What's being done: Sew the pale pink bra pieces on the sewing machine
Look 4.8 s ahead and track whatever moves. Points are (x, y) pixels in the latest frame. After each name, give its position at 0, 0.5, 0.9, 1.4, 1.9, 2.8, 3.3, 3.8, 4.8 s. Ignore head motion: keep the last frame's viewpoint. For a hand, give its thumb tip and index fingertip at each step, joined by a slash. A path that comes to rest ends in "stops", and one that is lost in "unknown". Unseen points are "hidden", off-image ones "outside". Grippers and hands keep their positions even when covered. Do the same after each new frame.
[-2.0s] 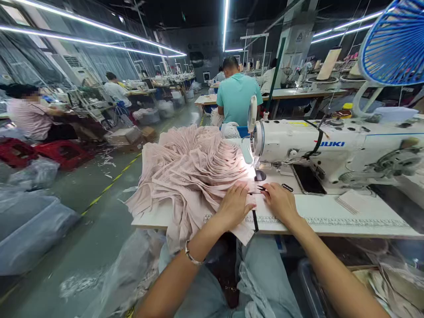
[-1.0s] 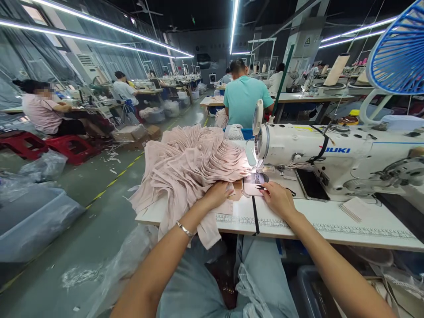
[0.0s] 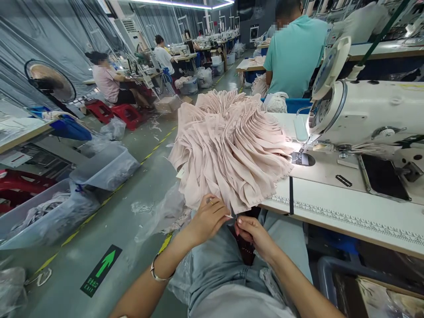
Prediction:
dark thread snips: (238, 222) (257, 216) (252, 222) (264, 225) (244, 220) (254, 219) (250, 219) (250, 211) (270, 218)
left hand: (229, 214)/(230, 215) (230, 209)/(233, 212) (245, 214)/(249, 203) (239, 202)/(246, 204) (223, 206)/(231, 212) (242, 207)/(248, 197) (232, 204)/(236, 205) (234, 205)/(238, 206) (267, 205)/(266, 181)
right hand: (237, 219)/(238, 234) (256, 209)/(252, 220) (253, 220)/(251, 235) (264, 220)/(257, 231) (242, 213)/(238, 228) (254, 214)/(249, 225) (249, 210)/(244, 223) (249, 210)/(249, 223) (270, 212)/(262, 221)

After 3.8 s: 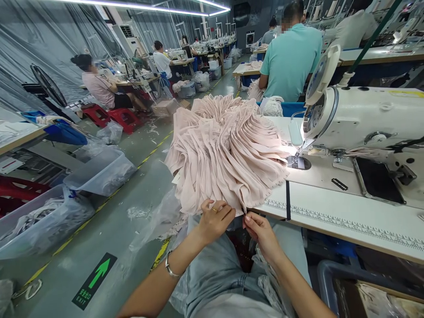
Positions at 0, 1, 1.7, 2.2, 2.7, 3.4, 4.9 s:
dark thread snips: (246, 217) (267, 224) (248, 230) (243, 223) (240, 215) (252, 231) (277, 202)
left hand: (230, 211)/(234, 212) (264, 210)/(263, 186) (231, 208)/(231, 212) (227, 208)/(231, 212) (227, 208)/(231, 213) (228, 206)/(230, 210) (246, 206)/(249, 205)
right hand: (245, 216)/(246, 229) (267, 219)/(259, 227) (247, 218)/(241, 234) (242, 213)/(238, 229) (237, 216)/(241, 225) (250, 221)/(245, 234) (277, 204)/(277, 207)

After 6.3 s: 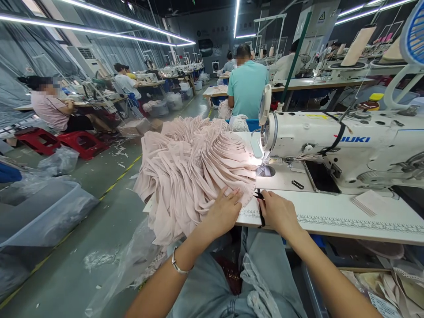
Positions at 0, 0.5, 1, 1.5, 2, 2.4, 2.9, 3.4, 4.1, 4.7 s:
dark thread snips: (259, 195) (257, 194) (259, 183) (260, 187) (236, 222) (240, 216) (243, 208) (249, 204) (254, 194) (262, 187)
left hand: (239, 207)/(239, 208) (240, 197)/(242, 195) (241, 193)/(243, 192) (226, 210)/(235, 202) (208, 225)/(215, 223) (214, 219)/(226, 209) (227, 210)/(229, 214) (228, 210)/(232, 212) (234, 202)/(237, 203) (239, 197)/(244, 197)
right hand: (260, 198)/(262, 200) (259, 195)/(260, 196) (262, 184)/(261, 187) (261, 189)/(260, 186) (239, 223)/(239, 228) (244, 217)/(247, 221) (250, 210)/(248, 212) (255, 207)/(254, 209) (262, 196)/(259, 197) (266, 190)/(266, 189)

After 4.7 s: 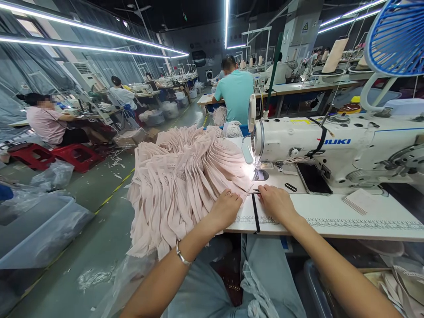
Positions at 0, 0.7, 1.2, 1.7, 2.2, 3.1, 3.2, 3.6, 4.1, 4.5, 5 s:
dark thread snips: (256, 192) (256, 194) (239, 204) (258, 188) (258, 189) (237, 216) (245, 213) (253, 204) (257, 197) (255, 195) (247, 200)
left hand: (234, 203)/(239, 203) (232, 201)/(235, 199) (220, 212)/(222, 213) (234, 205)/(239, 201) (241, 187)/(248, 181) (221, 214)/(228, 206) (224, 213)/(232, 207) (229, 211)/(228, 214) (234, 219)/(237, 218) (239, 193)/(246, 185) (224, 217)/(231, 212)
right hand: (260, 194)/(261, 194) (260, 196)/(262, 197) (246, 205)/(242, 208) (262, 190)/(263, 191) (261, 189)/(264, 191) (247, 218)/(243, 221) (253, 213)/(252, 215) (258, 206)/(258, 208) (260, 200)/(261, 199) (259, 198)/(260, 199) (250, 202)/(251, 202)

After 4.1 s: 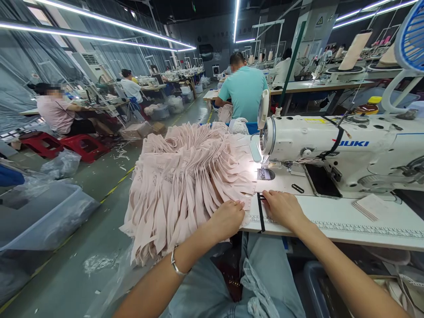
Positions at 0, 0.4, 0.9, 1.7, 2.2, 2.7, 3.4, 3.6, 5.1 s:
bundle of pale pink bra pieces: (189, 182) (187, 183) (187, 183) (185, 183) (185, 184) (181, 184) (179, 188) (180, 187) (179, 178)
dark thread snips: (262, 197) (260, 194) (252, 199) (258, 181) (264, 176) (253, 201) (258, 194) (250, 193) (208, 149)
left hand: (238, 218)/(241, 216) (244, 192)/(251, 184) (228, 215)/(235, 210) (241, 203)/(243, 204) (247, 183)/(250, 176) (225, 233)/(231, 227) (239, 212)/(240, 207) (239, 213)/(239, 209) unknown
right hand: (266, 200)/(266, 199) (265, 198)/(265, 198) (255, 201)/(256, 201) (262, 183)/(264, 186) (266, 180)/(269, 180) (256, 203)/(258, 202) (260, 196)/(260, 197) (255, 194)/(254, 195) (193, 155)/(195, 154)

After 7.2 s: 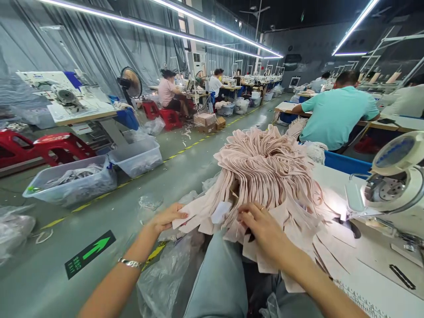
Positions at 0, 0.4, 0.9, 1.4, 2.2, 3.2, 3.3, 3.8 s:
dark thread snips: (249, 232) (215, 232) (204, 214) (209, 236) (206, 227) (206, 226) (209, 227) (220, 228)
left hand: (189, 218)/(193, 216) (185, 207)/(192, 200) (186, 211)/(194, 206) (197, 230)/(197, 224) (187, 219)/(199, 212) (189, 226)/(195, 217) (194, 233)/(201, 223) unknown
right hand: (255, 225)/(240, 225) (216, 237)/(215, 235) (205, 215)/(208, 215) (210, 237)/(203, 237) (207, 227)/(210, 226) (206, 227)/(210, 229) (208, 226)/(212, 229) (217, 228)/(221, 227)

